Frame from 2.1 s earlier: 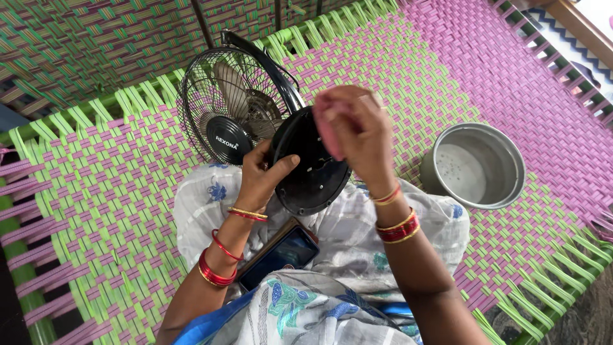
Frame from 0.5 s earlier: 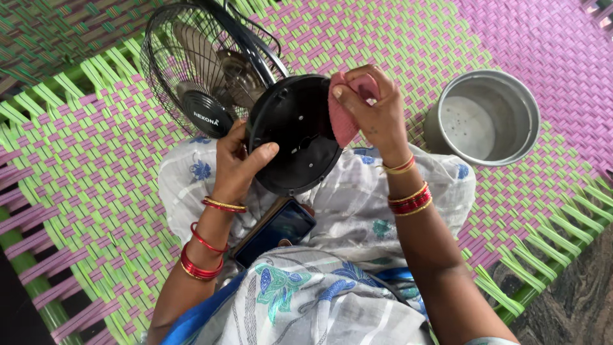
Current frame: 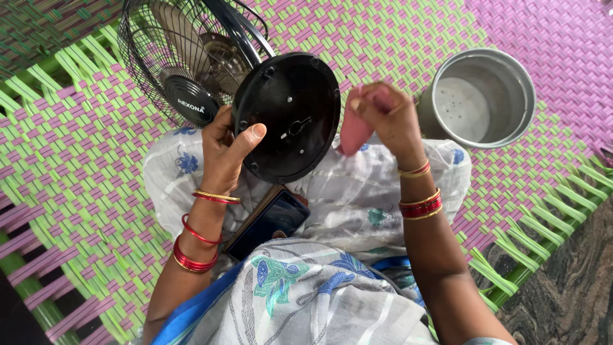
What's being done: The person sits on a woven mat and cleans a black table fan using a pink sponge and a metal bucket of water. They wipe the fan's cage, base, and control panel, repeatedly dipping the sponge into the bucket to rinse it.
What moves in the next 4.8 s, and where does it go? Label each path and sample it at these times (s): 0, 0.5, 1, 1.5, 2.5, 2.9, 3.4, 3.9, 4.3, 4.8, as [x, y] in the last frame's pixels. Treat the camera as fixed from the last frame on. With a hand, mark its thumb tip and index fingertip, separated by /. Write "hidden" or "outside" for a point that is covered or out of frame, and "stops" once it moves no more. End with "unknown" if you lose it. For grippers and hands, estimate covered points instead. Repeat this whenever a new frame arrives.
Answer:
black table fan: [233, 81] [234, 83] [236, 85] [234, 76] [234, 84] [232, 94] [230, 95] [228, 96] [222, 99] [225, 104]
pink sponge cloth: [359, 120] [349, 128] [342, 93] [327, 121] [297, 102] [271, 158] [276, 160] [277, 178] [260, 144] [273, 178]
left hand: [261, 128]/[259, 118] [265, 132]/[261, 121] [267, 132]/[265, 121] [270, 130]/[265, 119] [249, 116]/[257, 130] [242, 116]/[252, 136] [236, 114]/[237, 143] [225, 114]/[229, 140] [216, 121]/[232, 145] [233, 128]/[237, 149]
right hand: [352, 103]/[356, 97] [341, 119]/[350, 118] [333, 88]/[340, 79] [323, 120]/[324, 100] [291, 97]/[285, 83] [258, 154]/[252, 146] [265, 162]/[259, 153] [259, 187]/[245, 180] [256, 145]/[244, 135] [262, 187]/[247, 182]

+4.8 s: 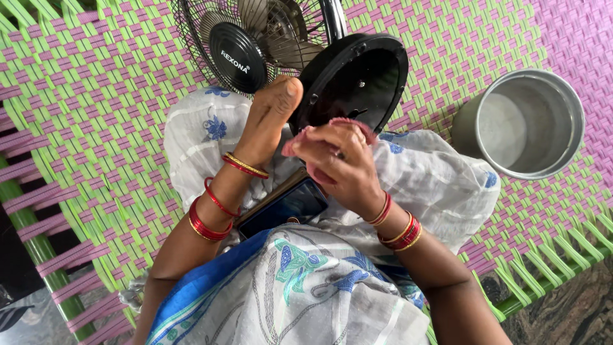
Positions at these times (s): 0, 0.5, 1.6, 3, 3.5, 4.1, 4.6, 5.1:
black table fan: [295, 59] [280, 59] [284, 56] [298, 53] [299, 53] [302, 50] [307, 39] [304, 44]
pink sponge cloth: [326, 149] [331, 149] [336, 155] [345, 117] [364, 179] [455, 146] [360, 90] [360, 110]
left hand: [298, 87]/[291, 110] [315, 103]/[309, 95] [315, 99]/[312, 93] [299, 80]/[292, 103] [312, 94]/[313, 97] [321, 98]/[314, 99] [314, 93]/[316, 82] [322, 108]/[318, 90]
right hand: [310, 155]/[301, 146] [312, 171]/[300, 163] [317, 178]/[305, 172] [312, 134]/[309, 117] [367, 161]/[355, 138] [482, 143]/[491, 146] [333, 114]/[349, 73] [337, 121]/[374, 81]

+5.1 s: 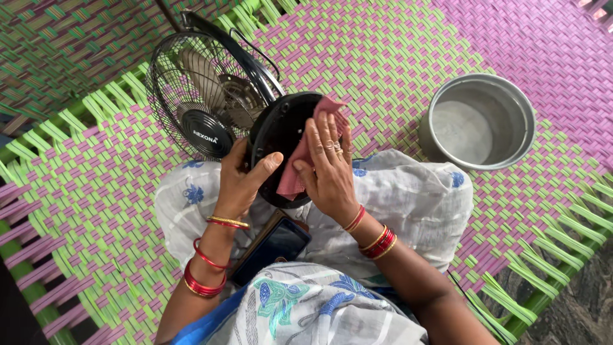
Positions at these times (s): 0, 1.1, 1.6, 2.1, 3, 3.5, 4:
pink sponge cloth: [310, 147] [299, 140] [286, 163] [290, 124] [325, 127] [379, 113] [322, 105]
left hand: [278, 155]/[273, 141] [278, 177]/[271, 140] [289, 187]/[275, 134] stops
right hand: [296, 161]/[312, 121] [301, 162]/[305, 132] [287, 182]/[281, 165] [289, 124]/[287, 114] [324, 142]/[316, 122] [379, 110]/[381, 97] [321, 123]/[311, 110]

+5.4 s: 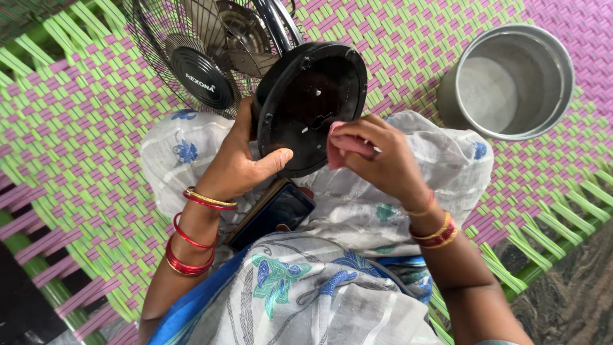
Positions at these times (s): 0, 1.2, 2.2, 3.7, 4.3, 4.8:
black table fan: [252, 70] [243, 68] [249, 72] [254, 76] [246, 78] [253, 89]
pink sponge cloth: [346, 145] [267, 128] [316, 77] [368, 121] [340, 110] [373, 134]
right hand: [350, 148]/[343, 126] [275, 121]/[252, 104] [332, 81]/[320, 52] [360, 124]/[360, 128] [333, 123]/[340, 96] [365, 138]/[368, 114]

